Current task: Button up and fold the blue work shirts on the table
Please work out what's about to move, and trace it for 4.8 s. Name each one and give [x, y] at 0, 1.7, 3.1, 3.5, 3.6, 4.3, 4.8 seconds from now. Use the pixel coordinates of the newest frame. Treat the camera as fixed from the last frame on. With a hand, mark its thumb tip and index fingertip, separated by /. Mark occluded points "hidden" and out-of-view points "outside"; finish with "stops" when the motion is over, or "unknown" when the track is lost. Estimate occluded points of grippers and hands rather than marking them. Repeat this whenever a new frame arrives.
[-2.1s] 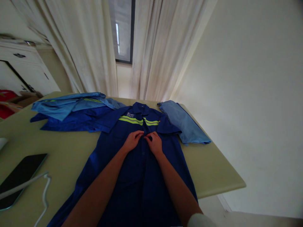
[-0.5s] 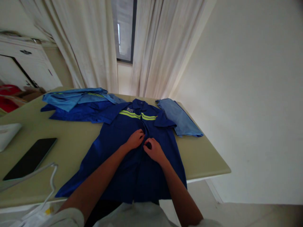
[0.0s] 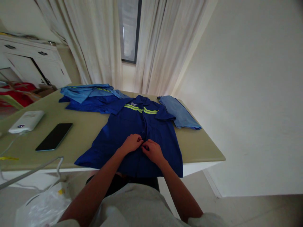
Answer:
dark blue work shirt with reflective stripe: [141, 129] [141, 129] [141, 129] [141, 129] [141, 129] [140, 130] [140, 148]
right hand: [143, 147]/[143, 147] [153, 150]/[154, 147] unknown

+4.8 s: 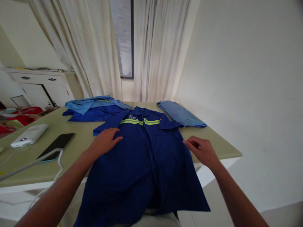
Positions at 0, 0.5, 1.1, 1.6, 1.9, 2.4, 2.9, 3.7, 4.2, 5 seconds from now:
left hand: [120, 138]/[118, 133] [98, 104]/[99, 106] [135, 132]/[133, 126] [144, 130]/[145, 127] [144, 130]/[144, 126] [142, 129]/[142, 128] [140, 130]/[143, 128] [142, 132]/[147, 126] [142, 131]/[146, 126] [141, 130]/[141, 125]
right hand: [182, 143]/[186, 148] [143, 133]/[144, 128] [150, 130]/[148, 121] [152, 128]/[151, 126] [150, 127]/[152, 125] [146, 128]/[147, 124] [149, 126]/[144, 124] [149, 128]/[149, 126] [150, 128]/[150, 127] [144, 128]/[144, 128]

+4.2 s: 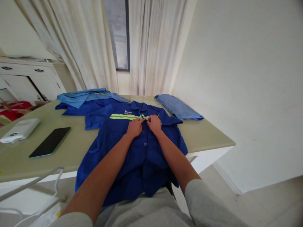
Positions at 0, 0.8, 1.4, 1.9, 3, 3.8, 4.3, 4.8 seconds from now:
dark blue work shirt with reflective stripe: [143, 146] [142, 145] [142, 145] [143, 145] [142, 145] [142, 139] stops
right hand: [149, 121]/[148, 120] [143, 121]/[142, 121] [144, 119]/[144, 119] [145, 119]/[144, 122] [144, 120]/[143, 120] [145, 120]/[146, 119] [147, 121]/[149, 120] [149, 118]/[148, 120]

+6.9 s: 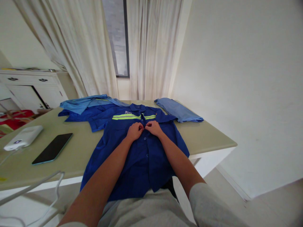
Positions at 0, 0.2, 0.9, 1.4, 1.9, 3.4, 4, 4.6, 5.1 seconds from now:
right hand: [146, 127]/[145, 127] [147, 125]/[147, 128] [142, 127]/[144, 129] [140, 129]/[144, 129] [143, 127]/[144, 129] [147, 127]/[146, 127] [145, 128]/[145, 128] stops

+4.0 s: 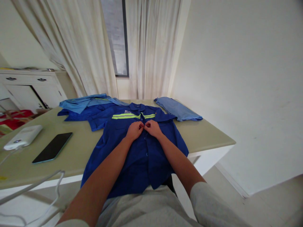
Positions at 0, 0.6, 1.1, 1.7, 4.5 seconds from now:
left hand: [142, 127]/[144, 127] [142, 128]/[142, 126] [141, 128]/[143, 127] [144, 125]/[144, 126] [157, 116]/[158, 116]

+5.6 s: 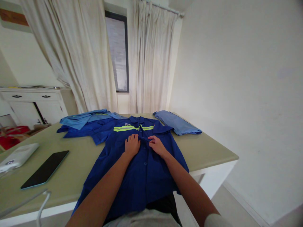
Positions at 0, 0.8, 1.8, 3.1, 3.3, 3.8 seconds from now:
left hand: [139, 140]/[139, 136] [143, 151]/[144, 150] [143, 149]/[144, 149] stops
right hand: [150, 145]/[148, 139] [147, 147]/[146, 148] [147, 146]/[147, 148] [148, 148]/[147, 150] [149, 146]/[147, 150] [147, 151]/[146, 151]

